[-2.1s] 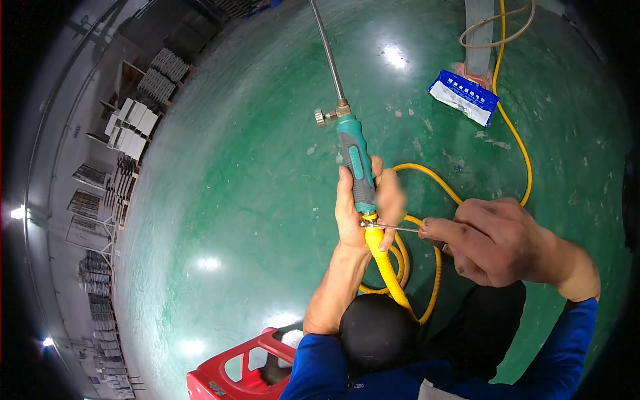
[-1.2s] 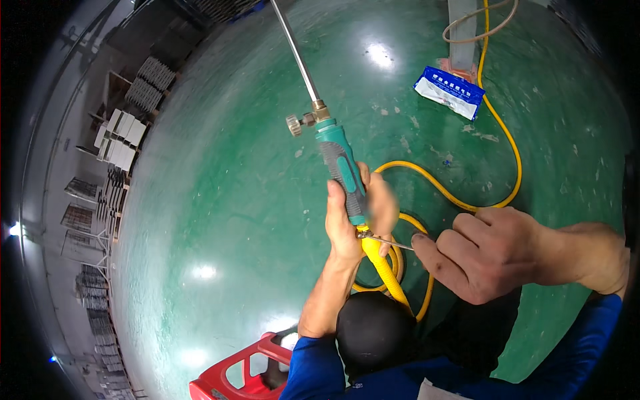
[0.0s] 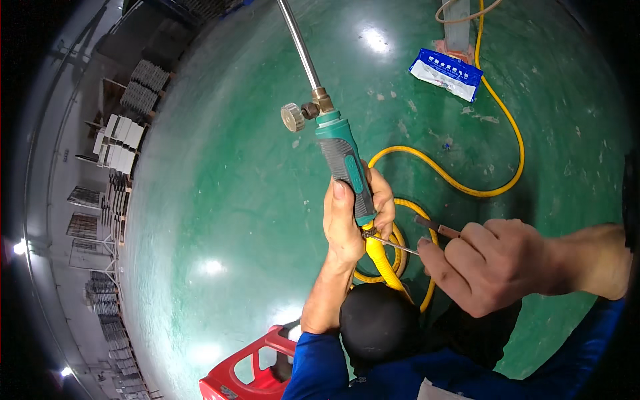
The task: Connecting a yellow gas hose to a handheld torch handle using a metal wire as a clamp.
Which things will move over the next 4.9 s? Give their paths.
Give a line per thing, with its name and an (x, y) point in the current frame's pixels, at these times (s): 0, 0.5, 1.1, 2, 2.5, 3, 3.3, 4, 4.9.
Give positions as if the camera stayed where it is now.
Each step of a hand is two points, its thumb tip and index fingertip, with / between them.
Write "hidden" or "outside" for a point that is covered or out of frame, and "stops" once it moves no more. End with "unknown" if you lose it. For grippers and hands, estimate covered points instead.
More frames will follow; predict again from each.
gas torch with teal handle: (336, 138) (344, 142) (339, 141) (326, 144) (325, 139) (335, 143) (332, 147) (333, 147) (293, 144)
yellow gas hose: (386, 270) (388, 271) (392, 272) (388, 270) (391, 270) (393, 265) (396, 268) (397, 269) (383, 223)
thin screwdriver: (416, 253) (426, 244) (406, 249) (391, 246) (389, 240) (391, 243) (392, 242) (399, 244) (390, 209)
metal hose clamp: (369, 234) (371, 236) (373, 234) (364, 235) (363, 231) (374, 232) (374, 233) (374, 233) (364, 210)
left hand: (330, 178)/(369, 186) (340, 190)/(373, 191) (335, 190)/(370, 186) (302, 163)/(355, 174) (318, 160)/(355, 151) (317, 159)/(367, 163) (324, 160)/(362, 168) (329, 160)/(361, 167) (274, 163)/(316, 132)
right hand: (447, 259)/(442, 242) (437, 261)/(436, 238) (438, 254)/(444, 243) (428, 260)/(421, 237) (433, 245)/(415, 234) (433, 255)/(421, 240) (430, 271)/(412, 244) (415, 259)/(417, 256) (375, 237)/(390, 211)

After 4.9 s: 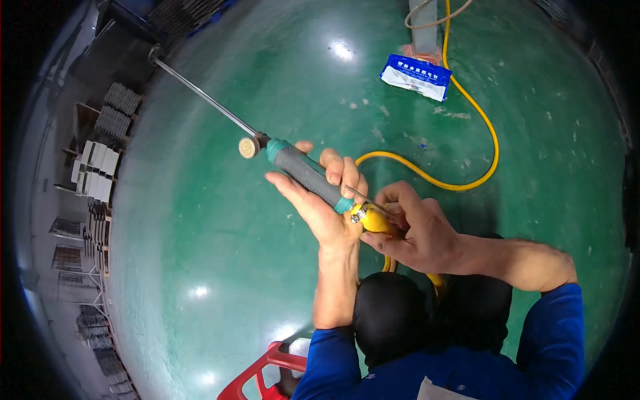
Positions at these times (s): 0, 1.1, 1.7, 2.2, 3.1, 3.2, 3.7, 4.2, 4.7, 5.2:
gas torch with teal handle: (284, 157) (277, 190) (269, 201) (266, 203) (271, 202) (273, 201) (273, 199) (282, 193) (286, 195) (295, 179)
yellow gas hose: (378, 224) (380, 279) (386, 280) (388, 285) (392, 288) (392, 287) (391, 287) (392, 289) (397, 290) (401, 287)
thin screwdriver: (383, 210) (380, 237) (386, 236) (393, 241) (391, 247) (389, 248) (385, 262) (388, 263) (387, 262) (393, 256)
metal hose clamp: (359, 214) (342, 252) (344, 258) (346, 265) (348, 266) (349, 265) (349, 265) (354, 266) (360, 265) (365, 257)
left hand: (267, 177)/(306, 143) (264, 202)/(297, 177) (256, 216)/(291, 190) (251, 221)/(296, 200) (255, 219)/(299, 198) (256, 218)/(299, 197) (255, 218)/(301, 188) (262, 214)/(308, 174) (265, 216)/(302, 175) (279, 197)/(327, 191)
right hand: (373, 239)/(383, 212) (387, 247)/(382, 234) (406, 245)/(404, 224) (407, 250)/(413, 222) (412, 253)/(413, 229) (407, 248)/(414, 230) (405, 262)/(418, 254) (404, 248)/(423, 249) (412, 250)/(433, 252) (433, 252)/(435, 247)

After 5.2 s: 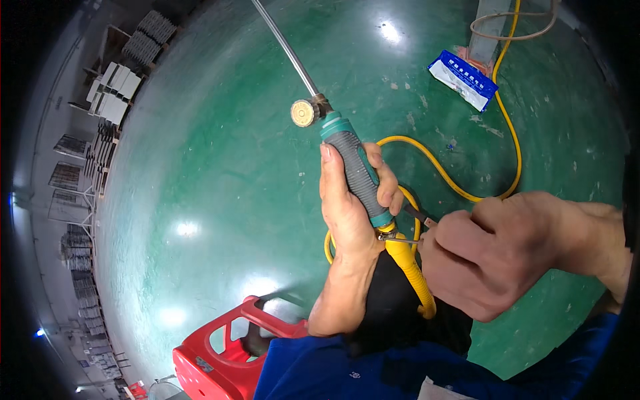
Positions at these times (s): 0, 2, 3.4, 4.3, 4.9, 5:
gas torch with teal handle: (339, 135) (331, 138) (310, 138) (305, 136) (301, 139) (300, 140)
yellow gas hose: (414, 275) (415, 253) (421, 279) (390, 226) (399, 248) (399, 250)
thin screwdriver: (417, 242) (403, 219) (394, 204) (394, 206) stops
metal hose clamp: (387, 235) (382, 210) (374, 222) stops
left hand: (316, 148)/(367, 157) (330, 145)/(328, 124) (309, 147)/(316, 112) (293, 146)/(312, 104) stops
right hand: (455, 249)/(460, 245) (429, 239)/(438, 237) (372, 237)/(391, 221) (383, 231)/(384, 221) (390, 234)/(376, 225) (390, 236)/(376, 225)

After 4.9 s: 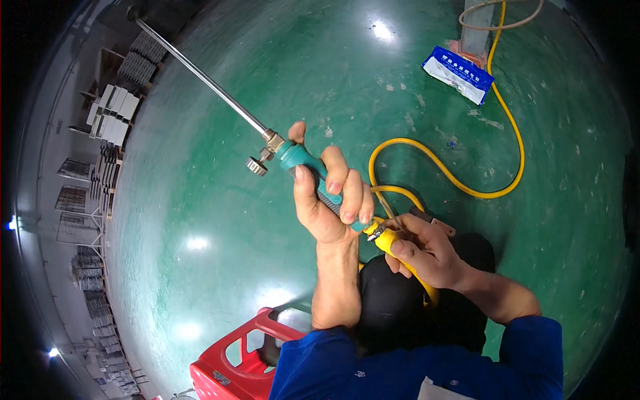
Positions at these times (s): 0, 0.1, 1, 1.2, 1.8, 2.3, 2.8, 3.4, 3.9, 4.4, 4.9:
gas torch with teal handle: (296, 160) (295, 161) (288, 154) (295, 143) (285, 169) (291, 173) (296, 163) (287, 170) (348, 168) (349, 183) (342, 195)
yellow gas hose: (402, 258) (403, 259) (390, 235) (387, 233) (394, 240) (397, 249) (398, 247) (392, 241) (404, 238) (393, 242) (373, 259)
thin screwdriver: (395, 220) (395, 220) (388, 215) (394, 220) (412, 240) (418, 240) (418, 236) (413, 236) (394, 208) (385, 214) (363, 218)
metal hose clamp: (376, 233) (374, 234) (370, 223) (370, 218) (371, 236) (374, 245) (376, 238) (369, 236) (373, 201) (371, 212) (360, 226)
left hand: (287, 168)/(300, 121) (287, 170)/(299, 122) (294, 156)/(294, 112) (298, 141)/(308, 106) (308, 168)/(306, 131) (324, 174)/(318, 138) (328, 169)/(323, 138) (308, 169)/(312, 142) (335, 160)/(353, 159) (364, 215)/(384, 207) (356, 231)/(366, 223)
right hand: (392, 245)/(378, 236) (392, 247)/(379, 236) (392, 241)/(376, 227) (390, 242)/(377, 222) (394, 249)/(386, 226) (402, 253)/(383, 240) (402, 245)/(380, 235) (395, 246)/(378, 227) (385, 217)/(389, 219) (376, 222)/(384, 223) (367, 218)/(365, 216)

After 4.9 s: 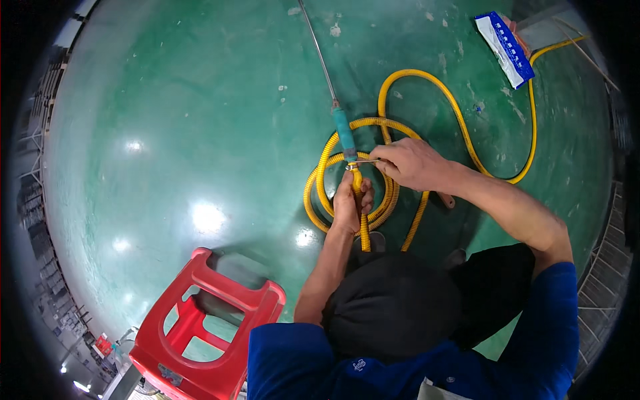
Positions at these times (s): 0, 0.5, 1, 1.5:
thin screwdriver: (374, 161) (363, 162) stops
right hand: (381, 164)/(376, 159) (378, 166)/(378, 164) (374, 166)/(368, 160) (369, 168)/(362, 160)

